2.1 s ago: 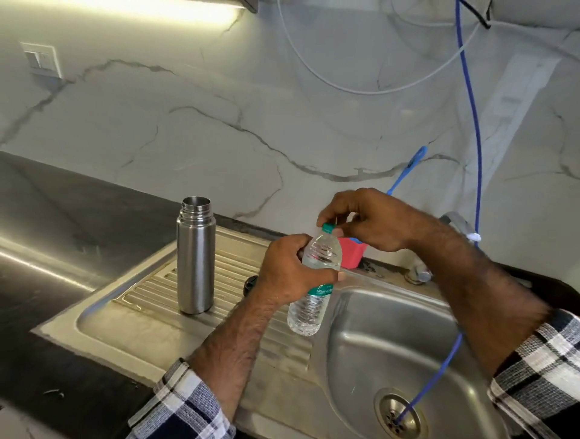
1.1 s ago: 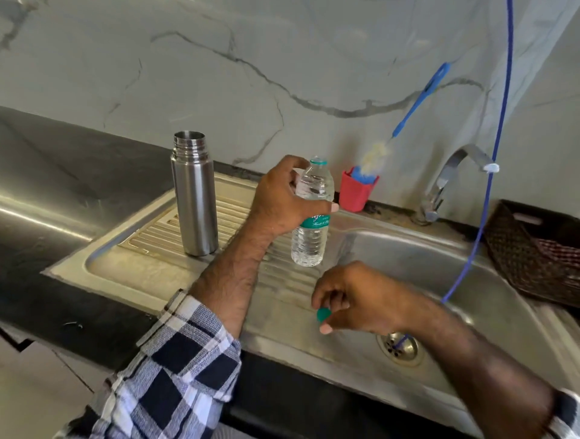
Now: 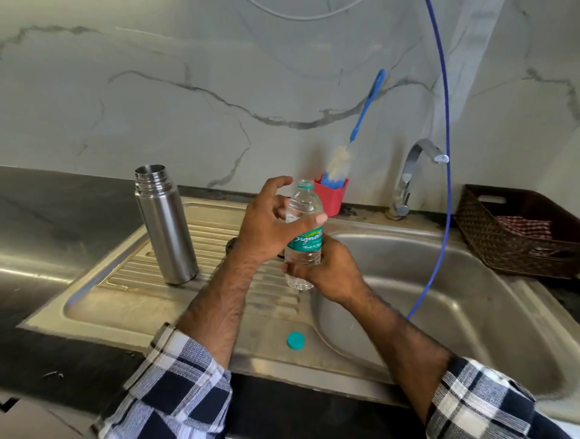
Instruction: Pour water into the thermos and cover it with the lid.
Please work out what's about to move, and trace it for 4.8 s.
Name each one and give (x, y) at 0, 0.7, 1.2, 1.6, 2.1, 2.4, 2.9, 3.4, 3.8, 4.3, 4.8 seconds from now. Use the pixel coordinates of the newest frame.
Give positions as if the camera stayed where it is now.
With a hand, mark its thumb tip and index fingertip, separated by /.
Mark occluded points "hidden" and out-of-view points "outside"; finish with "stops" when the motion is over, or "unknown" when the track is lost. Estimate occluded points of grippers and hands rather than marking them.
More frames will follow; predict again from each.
clear plastic water bottle with green label: (304, 237) (251, 226) (315, 192) (406, 195) (419, 224) (421, 219) (421, 211) (426, 208) (426, 206) (427, 203) (428, 201)
stainless steel thermos: (167, 228) (167, 228) (220, 206) (338, 216) (356, 245) (352, 245) (346, 247) stops
left hand: (322, 219)/(293, 183) (193, 215)/(136, 209) (242, 178)/(213, 176) (362, 200)/(336, 195) (381, 233)/(357, 222) (379, 234)/(351, 222) (371, 234)/(346, 219) stops
right hand: (286, 269)/(298, 243) (226, 260)/(247, 220) (290, 216)/(308, 190) (383, 217)/(405, 191) (406, 246)/(422, 213) (412, 243)/(420, 205) (416, 234)/(416, 194) (420, 229)/(419, 188) (422, 227)/(420, 184) (424, 222)/(422, 180) (427, 220)/(423, 181)

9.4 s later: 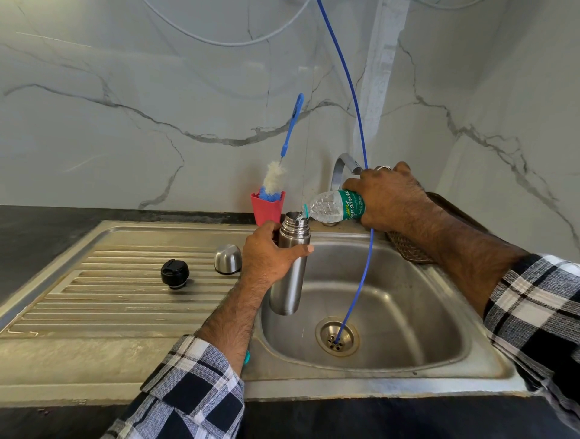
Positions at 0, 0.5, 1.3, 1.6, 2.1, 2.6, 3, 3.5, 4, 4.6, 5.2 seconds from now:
clear plastic water bottle with green label: (351, 204) (350, 204) (349, 204) (348, 202) (345, 198) (336, 190) (321, 187) (334, 179) (260, 204) (152, 239) (192, 233)
stainless steel thermos: (290, 264) (290, 265) (291, 266) (291, 267) (291, 267) (294, 270) (298, 275) (297, 269) (202, 232) (53, 269) (46, 261)
left hand: (311, 246)/(287, 231) (311, 248)/(286, 233) (311, 249)/(288, 234) (312, 249)/(288, 234) (313, 250)/(289, 235) (317, 256)/(293, 237) (323, 260)/(300, 239) (316, 254)/(292, 234) (213, 206)/(185, 194) (68, 240)/(22, 229) (34, 227)/outside
right hand: (350, 220)/(343, 187) (352, 219)/(344, 186) (353, 220)/(343, 184) (354, 219)/(342, 183) (354, 212)/(339, 178) (359, 202)/(323, 171) (352, 190)/(305, 175) (354, 194)/(324, 159) (248, 234)/(263, 202) (143, 267)/(159, 232) (192, 262)/(204, 229)

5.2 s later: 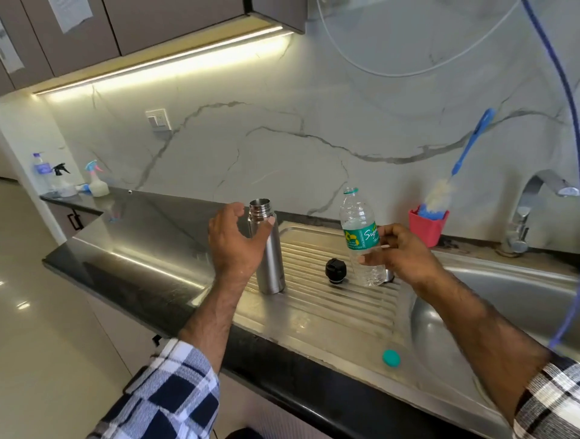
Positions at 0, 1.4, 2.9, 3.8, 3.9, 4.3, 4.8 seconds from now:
clear plastic water bottle with green label: (362, 238) (397, 273) (333, 207) (317, 210) stops
small teal bottle cap: (391, 358) (458, 243) (328, 178) (316, 184) stops
left hand: (272, 219)/(246, 210) (415, 264)/(402, 251) (342, 203)/(325, 192) (328, 204)/(299, 195) (329, 205)/(298, 196) (313, 228)/(309, 228) (287, 217)/(263, 223)
right hand: (360, 262)/(372, 237) (458, 253)/(458, 234) (387, 216)/(387, 236) (370, 218)/(371, 229) (370, 221)/(371, 231) (343, 256)/(342, 239) (324, 273)/(325, 254)

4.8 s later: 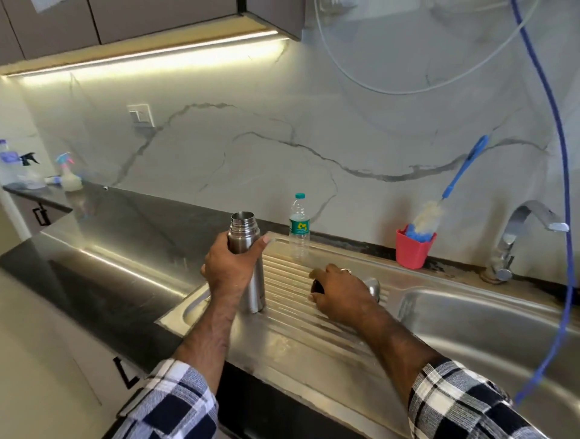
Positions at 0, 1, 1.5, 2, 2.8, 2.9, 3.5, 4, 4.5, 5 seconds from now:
stainless steel thermos: (247, 264) (415, 285) (438, 310) (443, 316) (447, 315) (447, 315) (442, 318) (440, 320) (428, 317) (425, 339)
black thermos stopper: (318, 288) (510, 211) (478, 237) (480, 253) (480, 251) (483, 255) (477, 256) (471, 255) (453, 243) (471, 248)
left hand: (270, 234)/(244, 238) (454, 261)/(428, 256) (488, 293)/(462, 269) (495, 297)/(468, 267) (500, 292)/(471, 267) (501, 294)/(471, 270) (493, 293)/(467, 273) (490, 295)/(465, 274) (477, 285)/(453, 267) (473, 300)/(466, 291)
right hand: (307, 294)/(309, 273) (505, 221)/(514, 189) (491, 258)/(453, 225) (453, 253)/(473, 238) (444, 242)/(493, 241) (445, 241)/(501, 239) (433, 233)/(501, 239) (448, 242)/(472, 240) (459, 245)/(436, 228) (444, 240)/(463, 255)

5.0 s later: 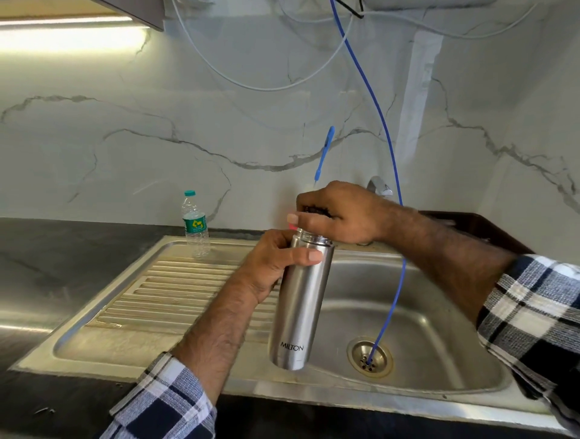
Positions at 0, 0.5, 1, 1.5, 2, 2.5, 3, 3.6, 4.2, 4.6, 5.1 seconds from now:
stainless steel thermos: (300, 298) (271, 283) (168, 267) (236, 250) (299, 276) (305, 286) (306, 291) (298, 293) (291, 298) (289, 301) (284, 304)
black thermos stopper: (315, 215) (300, 225) (166, 199) (229, 187) (304, 210) hidden hidden hidden hidden hidden hidden
steel thermos cup lid: hidden hidden (267, 273) (314, 196) (342, 180) (318, 217) (323, 223) (315, 231) (311, 235) (318, 232) (312, 230)
left hand: (320, 256)/(321, 250) (313, 252)/(283, 249) (191, 224)/(171, 232) (251, 212)/(237, 211) (321, 242)/(309, 236) (331, 252)/(321, 239) (333, 257)/(323, 245) (328, 262)/(316, 248) (325, 261)/(311, 254) (325, 260)/(314, 258) (317, 253)/(315, 254)
right hand: (293, 212)/(314, 223) (278, 202)/(305, 230) (249, 283)/(257, 251) (301, 201)/(315, 185) (341, 197)/(336, 163) (327, 233)/(301, 205) (292, 184)/(342, 206) (289, 198)/(339, 213) (290, 218)/(336, 227) (303, 214)/(311, 220) (322, 215)/(301, 213)

